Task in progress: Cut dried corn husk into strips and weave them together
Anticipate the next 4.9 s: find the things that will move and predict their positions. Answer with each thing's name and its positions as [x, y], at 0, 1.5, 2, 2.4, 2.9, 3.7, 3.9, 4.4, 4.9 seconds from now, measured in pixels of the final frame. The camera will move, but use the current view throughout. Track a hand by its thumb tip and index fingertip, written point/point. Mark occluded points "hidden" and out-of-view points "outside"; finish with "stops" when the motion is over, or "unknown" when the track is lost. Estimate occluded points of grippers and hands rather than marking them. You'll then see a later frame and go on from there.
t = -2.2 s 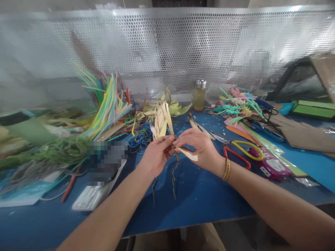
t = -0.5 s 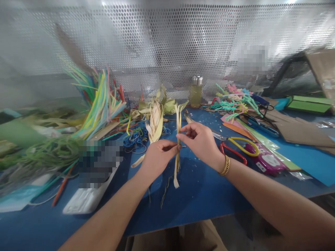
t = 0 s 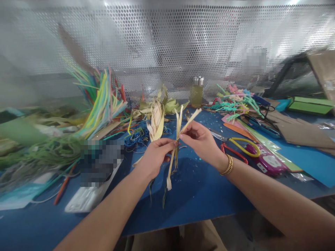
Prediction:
woven corn husk strips: [177, 142] [177, 142] [177, 140] [178, 138] [176, 137] [176, 138] [175, 139] [177, 143] [188, 126]
left hand: [181, 145]/[178, 147] [180, 145]/[179, 150] [179, 142]/[177, 143] [180, 142]/[177, 142] [178, 140]/[173, 139] [176, 141]/[174, 141] [176, 142]/[175, 141] [178, 147]/[177, 149] [172, 140]/[173, 143]
right hand: [180, 136]/[183, 136] [176, 137]/[180, 139] [182, 131]/[185, 141] [180, 135]/[185, 140] [181, 135]/[184, 137] [178, 137]/[177, 138] [176, 138]/[176, 139] [175, 143]/[183, 148] [190, 120]/[194, 126]

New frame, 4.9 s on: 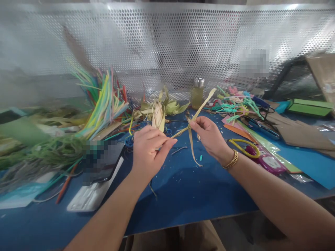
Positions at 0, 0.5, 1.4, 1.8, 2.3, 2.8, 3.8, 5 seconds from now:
woven corn husk strips: [189, 126] [183, 135] [179, 138] [178, 138] [177, 139] [179, 143] [171, 135] [169, 136]
left hand: [173, 140]/[174, 143] [179, 146]/[181, 140] [183, 142]/[181, 141] [183, 142]/[181, 140] [182, 143]/[179, 142] [182, 146]/[178, 146] [176, 136]/[172, 136] [172, 136]/[169, 134]
right hand: [190, 121]/[194, 127] [184, 130]/[189, 135] [181, 131]/[181, 135] [182, 138]/[181, 137] [181, 140]/[181, 142] [178, 140]/[183, 143] [185, 126]/[188, 127] [176, 142]/[174, 142]

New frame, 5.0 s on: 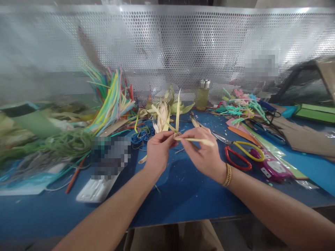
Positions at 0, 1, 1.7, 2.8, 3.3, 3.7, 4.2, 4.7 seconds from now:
woven corn husk strips: [176, 135] [183, 133] [182, 132] [180, 134] [178, 134] [183, 136] [186, 135] [183, 136]
left hand: [178, 135]/[175, 133] [183, 137]/[181, 132] [184, 136]/[182, 132] [183, 137]/[181, 136] [179, 135]/[178, 136] [184, 138]/[183, 138] [188, 139]/[187, 138] [185, 138]/[184, 141]
right hand: [183, 141]/[181, 141] [186, 132]/[188, 134] [185, 134]/[189, 136] [185, 133]/[187, 137] [186, 135]/[187, 136] [186, 131]/[190, 133] [190, 132]/[193, 135] [186, 131]/[191, 135]

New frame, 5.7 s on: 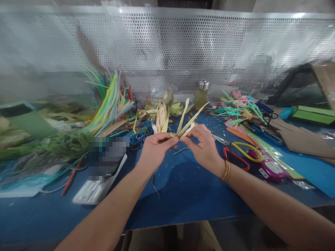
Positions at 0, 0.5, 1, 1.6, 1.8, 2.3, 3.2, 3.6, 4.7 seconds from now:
left hand: [182, 139]/[179, 142] [182, 139]/[180, 144] [188, 146]/[184, 144] [175, 136]/[174, 140] [175, 138]/[173, 145] [177, 142]/[176, 144] [176, 141]/[174, 147] [176, 140]/[174, 143] [174, 133]/[174, 140]
right hand: [181, 138]/[186, 142] [184, 136]/[188, 143] [184, 135]/[189, 139] [188, 135]/[189, 134] [198, 126]/[198, 118] [187, 140]/[183, 142] [190, 146]/[180, 145] [184, 157]/[171, 149] [183, 144]/[177, 143]

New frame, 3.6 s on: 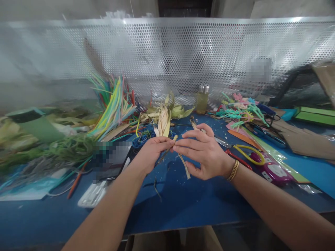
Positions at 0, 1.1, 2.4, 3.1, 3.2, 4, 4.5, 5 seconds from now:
woven corn husk strips: [175, 142] [176, 139] [173, 138] [180, 140] [181, 140] [180, 138] [181, 143] [183, 150]
left hand: [177, 144]/[175, 146] [175, 136]/[176, 144] [174, 138]/[171, 141] [181, 142]/[181, 146] [181, 142]/[181, 147] [183, 142]/[181, 142] [181, 146]/[179, 149] [183, 154]/[183, 155]
right hand: [186, 160]/[173, 152] [184, 148]/[179, 147] [187, 156]/[176, 146] [182, 140]/[187, 142] [182, 140]/[186, 140] [183, 140]/[186, 143] [200, 124]/[199, 120] [193, 147]/[193, 150]

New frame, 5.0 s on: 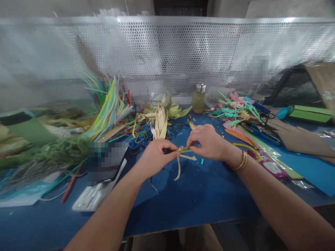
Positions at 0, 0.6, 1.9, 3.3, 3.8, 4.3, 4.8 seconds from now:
woven corn husk strips: [181, 150] [175, 146] [172, 142] [178, 145] [180, 138] [180, 137] [176, 139]
left hand: [181, 154]/[180, 155] [178, 149]/[175, 152] [176, 146]/[172, 148] [179, 150]/[176, 155] [166, 134]/[169, 131] [185, 145]/[180, 136] [177, 139]/[174, 137]
right hand: [190, 147]/[190, 149] [181, 141]/[180, 134] [176, 150]/[174, 150] [177, 149]/[178, 147] [181, 137]/[183, 140] [182, 136]/[185, 138] [179, 140]/[181, 139]

